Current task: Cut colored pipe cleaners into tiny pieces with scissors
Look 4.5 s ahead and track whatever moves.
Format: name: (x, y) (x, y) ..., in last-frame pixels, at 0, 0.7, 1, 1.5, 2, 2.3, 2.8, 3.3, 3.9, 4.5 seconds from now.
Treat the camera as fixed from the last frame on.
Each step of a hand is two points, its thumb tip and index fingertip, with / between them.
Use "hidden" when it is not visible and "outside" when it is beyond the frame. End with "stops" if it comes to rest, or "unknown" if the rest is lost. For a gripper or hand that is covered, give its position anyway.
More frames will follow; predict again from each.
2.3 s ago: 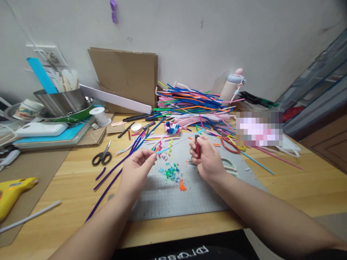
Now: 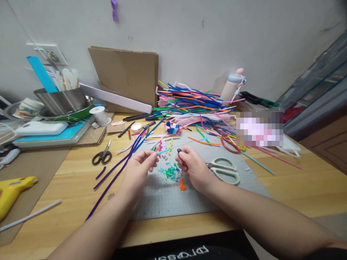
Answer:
red and black lighter: (181, 155) (171, 170) (171, 204) (193, 238) (206, 163) (213, 163) (191, 178) (190, 160) (233, 138) (231, 142)
trimmed light blue pipe cleaner: (168, 149) (167, 148) (169, 150) (181, 148) (184, 147) (184, 147) (184, 147) (183, 144) hidden hidden
fluffy orange pipe cleaner: (204, 142) (204, 142) (204, 142) (204, 142) (204, 142) (204, 142) (204, 142) (204, 142) (213, 133) (212, 136)
large pale green scissors: (217, 168) (217, 168) (217, 168) (217, 168) (216, 166) (220, 167) (226, 168) stops
pile of colored pipe cleaner clippings: (173, 176) (173, 176) (173, 176) (173, 176) (173, 176) (181, 177) stops
left hand: (158, 154)/(157, 159) (157, 152)/(155, 157) (160, 153)/(158, 157) (171, 155)/(172, 156) (167, 170)/(166, 162) (183, 192)/(176, 172) (182, 173)/(176, 158) (175, 164)/(173, 154) (199, 152)/(196, 141) (191, 161)/(192, 155)
right hand: (178, 152)/(181, 156) (163, 177)/(172, 171) (165, 239)/(168, 202) outside/(191, 244) (205, 165)/(200, 163) (213, 168)/(212, 166) (198, 182)/(182, 163) (189, 154)/(182, 158) (223, 132)/(217, 131) (220, 136)/(215, 137)

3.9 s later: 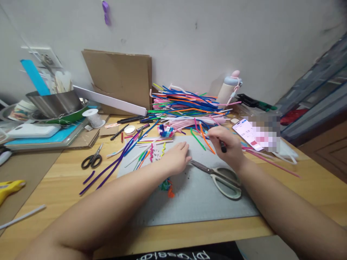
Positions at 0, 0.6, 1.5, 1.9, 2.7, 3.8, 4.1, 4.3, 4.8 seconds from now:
red and black lighter: (223, 146) (221, 149) (208, 158) (211, 155) (192, 179) (189, 182) (180, 181) (183, 177) (178, 174)
fluffy orange pipe cleaner: (205, 139) (205, 141) hidden hidden (205, 153) stops
left hand: (191, 157)/(189, 145) (182, 167)/(184, 161) (173, 172)/(176, 169) (180, 165)/(191, 155) (144, 191)/(146, 176) (152, 173)/(160, 164) (154, 172)/(163, 162) (162, 179)/(160, 166) (175, 203)/(160, 174)
right hand: (213, 139)/(207, 138) (210, 143)/(205, 143) (212, 158)/(194, 156) (211, 155)/(196, 154) (181, 170)/(174, 162) (183, 172)/(173, 166) (176, 170)/(166, 163) (179, 165)/(167, 163) (170, 168)/(155, 175)

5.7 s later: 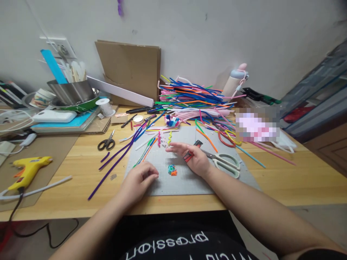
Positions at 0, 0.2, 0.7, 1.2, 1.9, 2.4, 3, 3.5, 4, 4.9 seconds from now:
red and black lighter: (192, 152) (192, 151) (192, 151) (194, 151) (196, 150) (194, 134) (203, 133) (200, 135) (188, 139) (191, 137)
trimmed orange pipe cleaner: (147, 154) (147, 154) (147, 154) (147, 154) (147, 150) (173, 142) (178, 137) (176, 138) (176, 133) (177, 136)
left hand: (156, 174)/(156, 178) (162, 203)/(162, 203) (166, 186)/(166, 191) (173, 171)/(171, 174) (138, 160)/(137, 165) (158, 155)/(156, 160) (160, 145)/(159, 145) (155, 141)/(154, 145) (152, 141)/(149, 145) (153, 143)/(151, 146)
right hand: (186, 145)/(172, 145) (187, 145)/(172, 144) (187, 146)/(172, 145) (187, 144)/(174, 144) (187, 144)/(178, 146) (183, 132)/(178, 130) (189, 130)/(189, 131) (189, 132)/(187, 133) (188, 136)/(188, 141) (191, 133)/(191, 139)

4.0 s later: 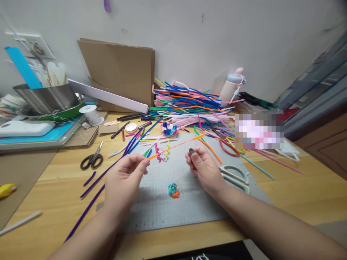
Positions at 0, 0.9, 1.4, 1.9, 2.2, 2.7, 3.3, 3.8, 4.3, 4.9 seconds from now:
red and black lighter: (192, 154) (196, 152) (195, 152) (193, 153) (191, 154) (190, 154) (189, 156) (184, 160) (185, 158) (179, 163)
trimmed orange pipe cleaner: (177, 147) (178, 150) (179, 150) (179, 151) (180, 152) (180, 152) (182, 154) (185, 155) stops
left hand: (149, 160)/(146, 163) (150, 162)/(148, 165) (151, 162)/(149, 165) (153, 162)/(149, 166) (153, 163)/(149, 167) (154, 164)/(151, 167) (156, 163)/(154, 168) (157, 165)/(155, 170) (158, 165)/(156, 170) (160, 166)/(158, 171)
right hand: (193, 152)/(191, 156) (196, 148)/(195, 153) (194, 151)/(195, 155) (192, 152)/(194, 155) (190, 154)/(192, 157) (189, 155)/(191, 156) (187, 157)/(188, 159) (182, 161)/(183, 162) (184, 159)/(185, 160) (177, 164)/(179, 165)

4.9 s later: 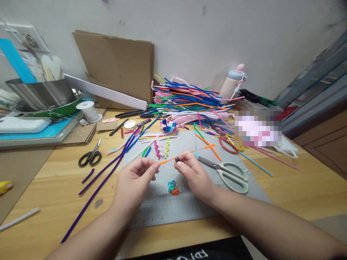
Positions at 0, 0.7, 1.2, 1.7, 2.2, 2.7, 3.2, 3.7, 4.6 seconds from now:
red and black lighter: (178, 160) (176, 162) (175, 163) (176, 166) (179, 164) (180, 164) (180, 164) (178, 165) (216, 137)
trimmed orange pipe cleaner: (186, 154) (187, 154) (186, 153) (176, 150) (177, 146) (181, 151) (180, 151) (179, 151) (176, 151)
left hand: (159, 163)/(157, 168) (159, 164)/(157, 168) (159, 163)/(157, 167) (156, 157)/(151, 167) (155, 157)/(153, 163) (159, 159)/(156, 166) (159, 160)/(157, 166) (157, 159)/(156, 166) (155, 157)/(154, 165)
right hand: (177, 162)/(179, 163) (174, 165)/(176, 165) (172, 165)/(174, 166) (170, 169)/(174, 168) (170, 166)/(176, 165) (172, 165)/(177, 166) (172, 165)/(175, 165) (170, 167)/(173, 167) (199, 140)/(199, 141)

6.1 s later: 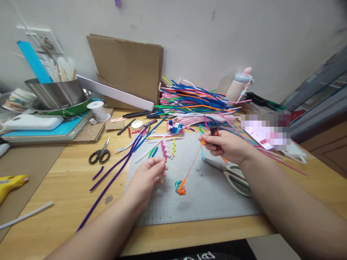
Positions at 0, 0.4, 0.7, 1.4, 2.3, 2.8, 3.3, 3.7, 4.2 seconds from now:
red and black lighter: (215, 133) (213, 138) (217, 137) (221, 138) (203, 154) (202, 154) (193, 161) (183, 163) (182, 163)
trimmed orange pipe cleaner: (191, 168) (179, 160) (182, 151) (180, 150) (171, 181) (171, 181) (166, 175) stops
left hand: (167, 161)/(166, 163) (170, 161)/(173, 167) (167, 159)/(161, 161) (157, 154)/(155, 158) (178, 175)/(176, 181) (179, 175)/(175, 180) (171, 165)/(169, 171) (175, 166)/(173, 172) (176, 168)/(173, 174)
right hand: (202, 138)/(201, 141) (197, 139)/(195, 141) (202, 138)/(200, 139) (204, 137)/(206, 139) (187, 156)/(187, 158) (186, 157)/(186, 160) (189, 149)/(186, 162) (181, 162)/(183, 165) (181, 164)/(189, 163)

